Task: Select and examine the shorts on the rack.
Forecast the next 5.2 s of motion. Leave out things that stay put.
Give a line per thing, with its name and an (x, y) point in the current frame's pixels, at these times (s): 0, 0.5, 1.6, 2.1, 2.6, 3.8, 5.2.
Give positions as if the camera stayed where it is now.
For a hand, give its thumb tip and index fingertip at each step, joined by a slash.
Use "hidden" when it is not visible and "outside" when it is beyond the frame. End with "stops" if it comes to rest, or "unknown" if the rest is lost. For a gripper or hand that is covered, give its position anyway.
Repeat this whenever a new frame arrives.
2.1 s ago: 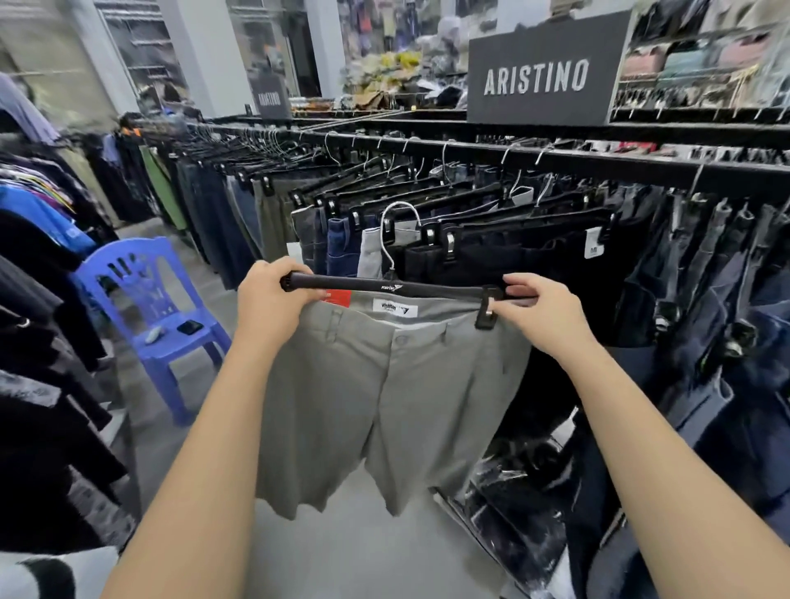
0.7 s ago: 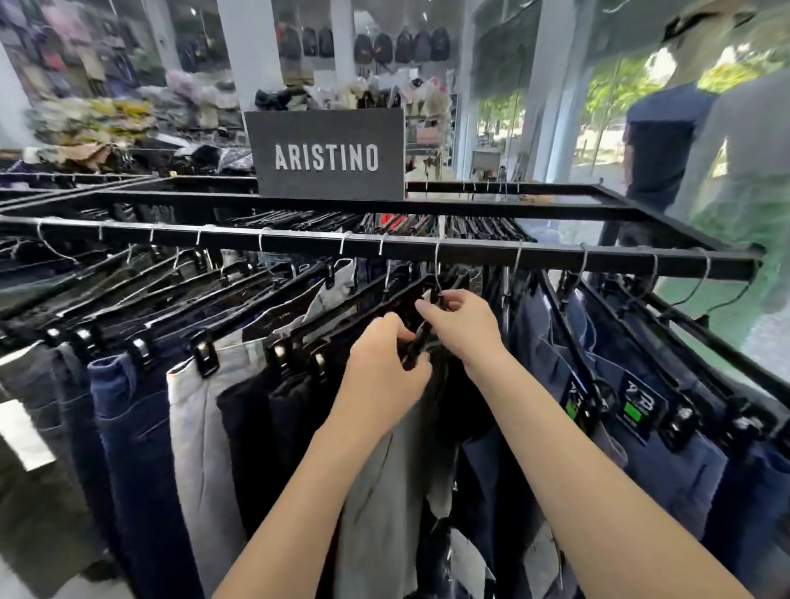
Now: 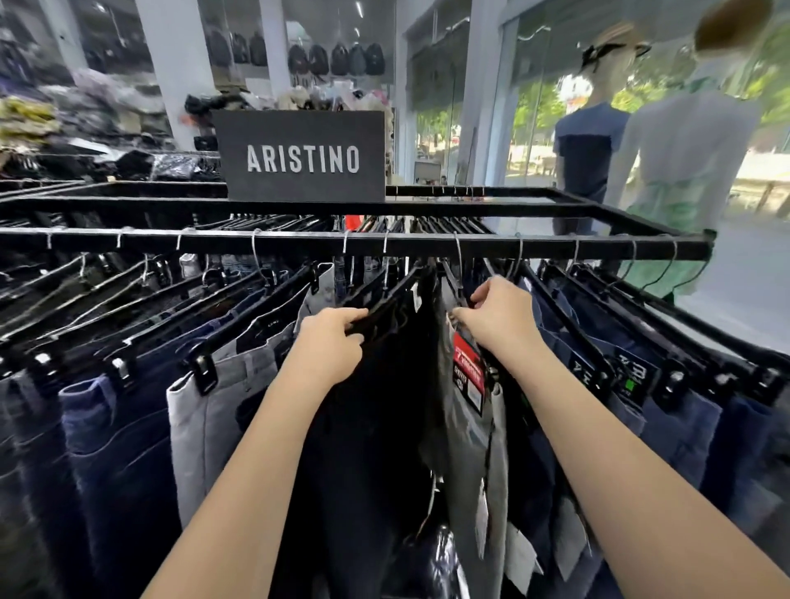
khaki-grey shorts with red tag on hanger: (472, 445) (441, 448) (441, 448) (441, 448) (514, 445) (450, 442) (450, 442)
black shorts on hanger: (370, 445) (383, 451) (415, 459) (418, 441) (391, 512) outside outside
left hand: (358, 330)/(367, 302) (377, 325)/(394, 324) (423, 303)/(423, 327) (417, 291)/(417, 304) (386, 416)/(388, 401) outside outside
right hand: (459, 308)/(475, 303) (381, 296)/(398, 312) (436, 314)/(423, 311) (444, 322)/(435, 317) (440, 342)/(424, 329) outside outside/(284, 528)

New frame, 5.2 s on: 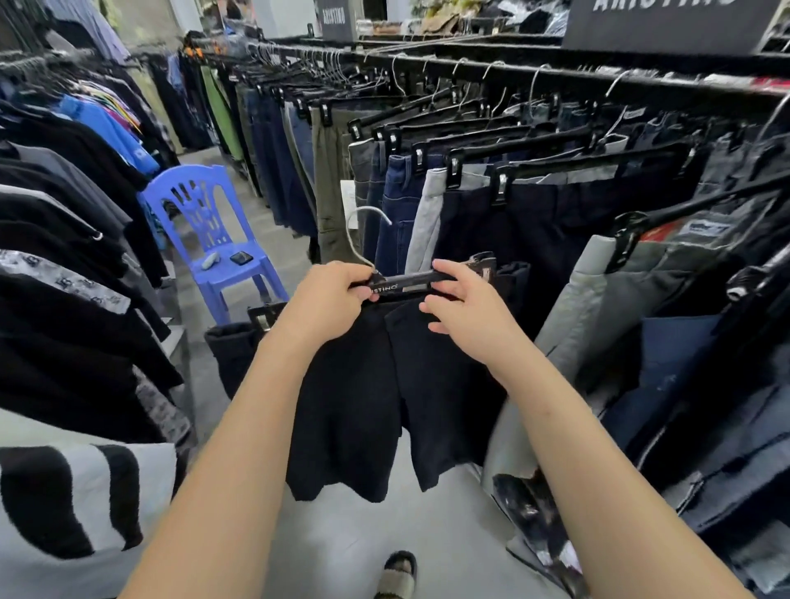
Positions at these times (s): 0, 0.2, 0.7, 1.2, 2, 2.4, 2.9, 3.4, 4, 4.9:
black shorts on hanger: (383, 377) (424, 324) (502, 228) (550, 251) (549, 264) (528, 250) (528, 250) (528, 250) (543, 280) (543, 328)
dark navy shorts on hanger: (537, 235) (537, 235) (537, 235) (537, 235) (480, 217) (476, 222) (489, 248) (476, 242) (489, 262) (371, 365)
left hand: (361, 286)/(375, 299) (432, 238)/(437, 245) (567, 139)/(582, 141) (619, 178)/(646, 170) (531, 164)/(557, 148) (548, 160)/(570, 161) (511, 178)/(526, 173) (563, 164)/(548, 187) (537, 217)/(528, 218) (335, 318)/(350, 314)
right hand: (427, 299)/(430, 257) (462, 256)/(449, 225) (577, 143)/(584, 122) (627, 168)/(632, 160) (622, 177)/(636, 164) (558, 144)/(548, 150) (583, 174)/(568, 172) (568, 172)/(565, 165) (575, 206)/(583, 212) (410, 305)/(422, 296)

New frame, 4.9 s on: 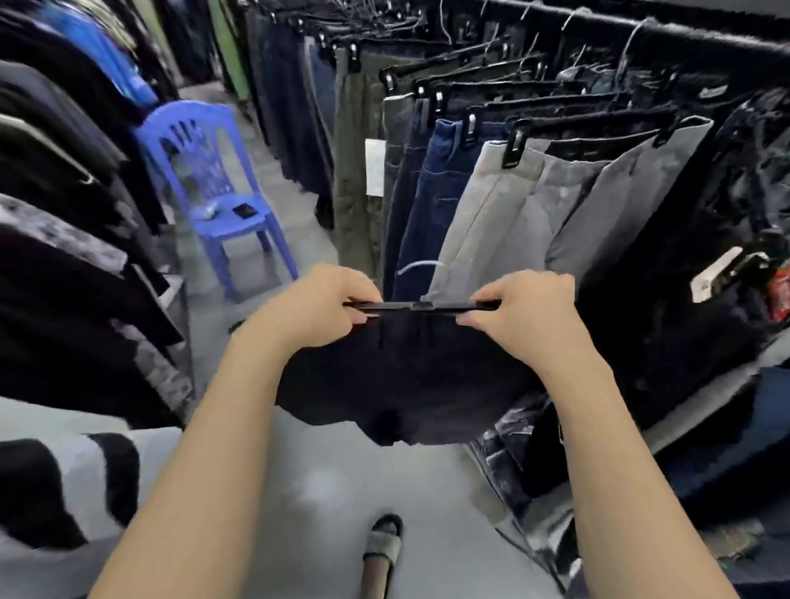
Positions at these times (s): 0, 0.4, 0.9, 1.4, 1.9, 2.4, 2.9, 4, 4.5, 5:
dark navy shorts on hanger: (401, 371) (361, 428) (316, 411) (301, 405) (369, 388) (480, 305) (563, 248) (531, 233) (529, 247) (598, 213)
light grey shorts on hanger: (562, 216) (562, 216) (562, 216) (562, 216) (562, 216) (562, 216) (562, 216) (562, 216) (562, 216) (505, 263)
blue denim shorts on hanger: (438, 204) (438, 204) (438, 204) (438, 204) (438, 204) (438, 204) (438, 204) (438, 204) (447, 185) (435, 183)
dark faded denim shorts on hanger: (407, 191) (407, 191) (407, 191) (407, 191) (407, 191) (407, 191) (407, 191) (407, 215) stops
left hand: (362, 312)/(380, 308) (349, 350)/(352, 349) (313, 376)/(304, 345) (282, 343)/(310, 322) (340, 312)/(374, 297) (525, 188)/(546, 173) (659, 143)/(655, 129) (517, 88)/(526, 86) (499, 110)/(526, 100) (488, 109)/(524, 90)
right hand: (452, 306)/(464, 295) (383, 361)/(393, 373) (351, 387)/(357, 372) (400, 337)/(403, 299) (427, 321)/(437, 271) (525, 199)/(577, 156) (664, 97)/(655, 90) (576, 106)/(572, 129) (602, 93)/(594, 136) (538, 137)/(545, 143)

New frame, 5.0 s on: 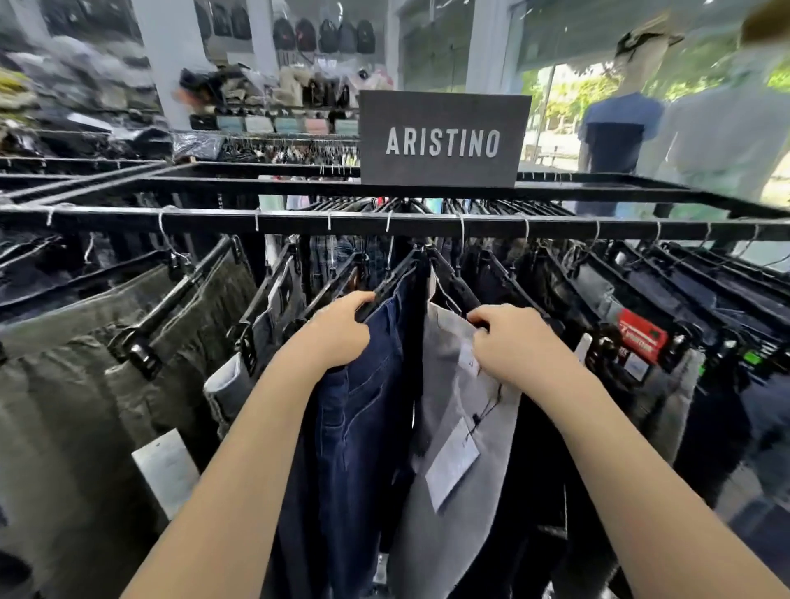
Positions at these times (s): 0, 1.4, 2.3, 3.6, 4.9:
blue denim shorts on hanger: (360, 432) (413, 426) (427, 441) outside (375, 551)
dark faded denim shorts on hanger: (302, 494) (312, 403) (329, 427) (493, 402) (493, 402)
left hand: (359, 321)/(374, 287) (351, 317)/(362, 323) (333, 321)/(345, 319) outside/(315, 593) (256, 395)/(234, 395)
right hand: (480, 330)/(464, 328) (406, 313)/(406, 323) (410, 352)/(415, 359) (504, 560)/(483, 577) (373, 415)/(360, 365)

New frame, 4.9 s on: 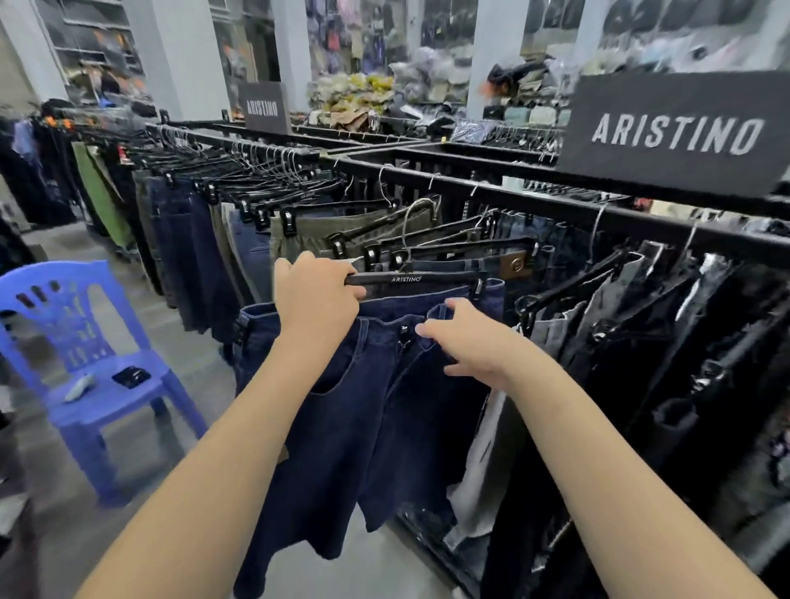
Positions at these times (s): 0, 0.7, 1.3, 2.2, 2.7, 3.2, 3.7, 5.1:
blue denim shorts on hanger: (377, 401) (473, 366) (483, 387) (478, 428) stops
dark faded denim shorts on hanger: (475, 266) (475, 266) (401, 318) (411, 350) (416, 330) (401, 336) (384, 317) (333, 486)
grey denim shorts on hanger: (389, 256) (389, 256) (389, 256) (389, 256) (350, 329) (409, 305) stops
left hand: (358, 276)/(351, 273) (476, 242)/(477, 241) (469, 238)/(475, 247) (458, 242)/(476, 254) (422, 248)/(429, 239) (438, 266)/(452, 271) (448, 251)/(473, 249) (298, 384)/(295, 369)
right hand: (420, 325)/(442, 300) (503, 242)/(506, 231) (491, 254)/(507, 257) (463, 256)/(476, 266) (484, 261)/(489, 249) (455, 262)/(469, 261) (468, 232)/(460, 231) (352, 414)/(330, 396)

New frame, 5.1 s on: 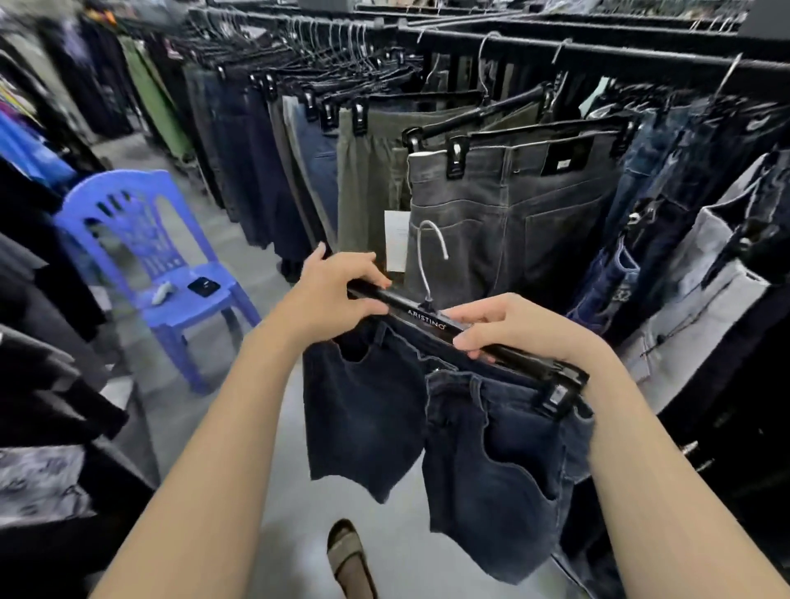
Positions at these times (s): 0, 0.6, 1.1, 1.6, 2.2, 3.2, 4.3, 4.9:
dark faded denim shorts on hanger: (438, 420) (343, 351) (383, 286) (458, 242) (494, 234) (509, 245) (497, 272) (497, 272)
grey denim shorts on hanger: (506, 228) (506, 228) (506, 228) (506, 228) (506, 228) (455, 268) (516, 287) (494, 297)
left hand: (385, 306)/(383, 289) (292, 226)/(284, 230) (365, 180)/(354, 179) (498, 129)/(482, 134) (551, 153)/(543, 164) (563, 92)/(591, 32) (465, 205)/(487, 194) (535, 114)/(527, 151)
right hand: (453, 345)/(430, 323) (539, 234)/(531, 229) (496, 208)/(502, 189) (525, 136)/(554, 121) (570, 124)/(568, 127) (570, 141)/(620, 124) (567, 149)/(548, 137) (523, 131)/(528, 128)

